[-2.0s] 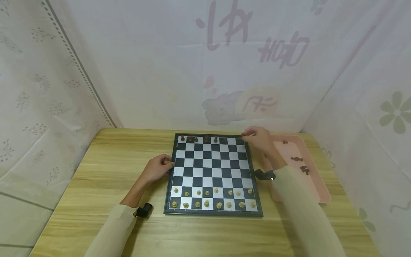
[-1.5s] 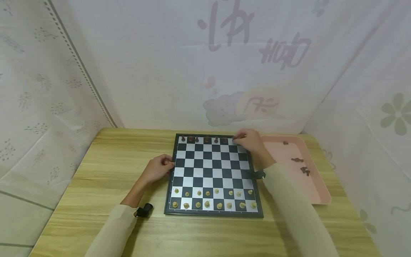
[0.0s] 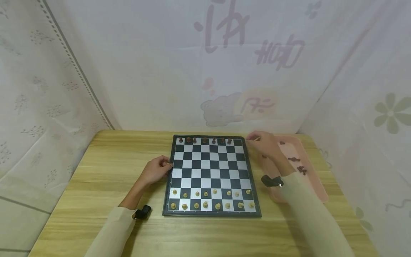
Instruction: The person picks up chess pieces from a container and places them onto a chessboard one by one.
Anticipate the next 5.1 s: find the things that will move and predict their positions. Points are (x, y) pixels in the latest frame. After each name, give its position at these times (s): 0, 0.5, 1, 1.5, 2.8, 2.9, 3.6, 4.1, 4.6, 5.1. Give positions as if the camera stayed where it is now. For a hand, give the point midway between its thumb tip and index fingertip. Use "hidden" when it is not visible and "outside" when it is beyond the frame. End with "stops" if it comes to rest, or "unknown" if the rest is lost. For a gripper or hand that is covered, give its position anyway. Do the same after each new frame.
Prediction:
dark brown chess rook: (297, 160) (297, 160) (297, 160) (297, 160) (284, 154) (284, 154) (271, 143) (257, 137) (243, 137) (238, 140)
dark brown chess pawn: (292, 158) (292, 158) (292, 158) (292, 158) (280, 156) (279, 157) hidden hidden (274, 148) (274, 148)
right hand: (255, 140) (279, 141) (300, 148) (303, 154) (290, 157) (289, 156) (277, 143) (264, 139) (249, 138) (245, 141)

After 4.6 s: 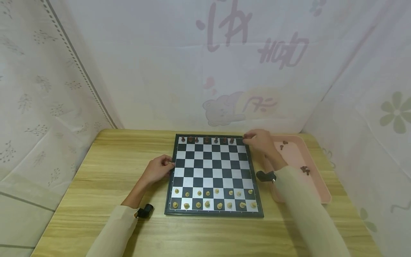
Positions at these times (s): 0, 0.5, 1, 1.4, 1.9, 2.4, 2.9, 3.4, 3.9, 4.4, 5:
right hand: (252, 138) (248, 141) (247, 142) (247, 141) (247, 141) (262, 136) (283, 141) (286, 146) (285, 148) stops

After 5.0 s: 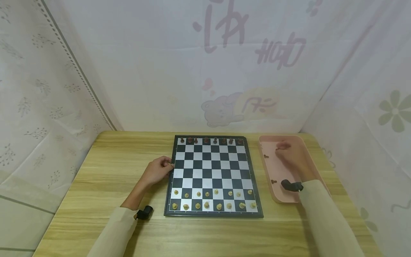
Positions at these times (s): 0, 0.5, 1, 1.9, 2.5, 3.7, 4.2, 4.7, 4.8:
dark brown chess pawn: (277, 149) (278, 149) (279, 147) (265, 141) (240, 139) (191, 145) (184, 146) stops
right hand: (286, 149) (286, 149) (287, 147) (274, 141) (248, 140) (197, 146) (190, 149) stops

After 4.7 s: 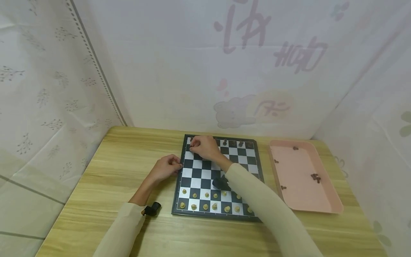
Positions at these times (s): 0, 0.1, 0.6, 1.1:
right hand: (198, 148) (198, 148) (198, 149) (216, 146)

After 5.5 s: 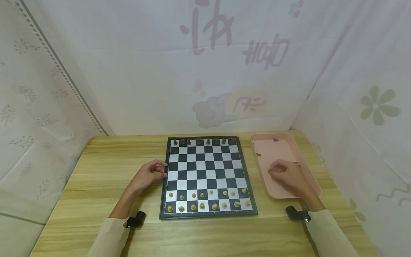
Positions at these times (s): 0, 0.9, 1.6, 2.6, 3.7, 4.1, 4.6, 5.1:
dark brown chess pawn: (270, 171) (271, 169) (267, 164) (230, 151) (193, 149) (186, 149) stops
right hand: (277, 172) (277, 171) (273, 165) (237, 151) (199, 151) (192, 150) stops

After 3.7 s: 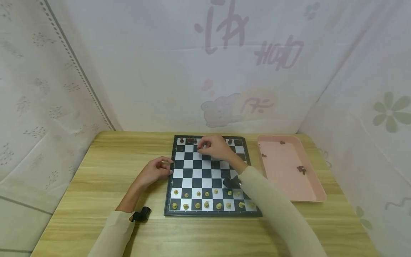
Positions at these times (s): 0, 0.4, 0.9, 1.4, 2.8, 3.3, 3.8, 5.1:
dark brown chess pawn: (199, 148) (192, 148) (188, 148) stops
right hand: (205, 150) (198, 149) (195, 149) (196, 150) (258, 141) (276, 149) (273, 155) (275, 155)

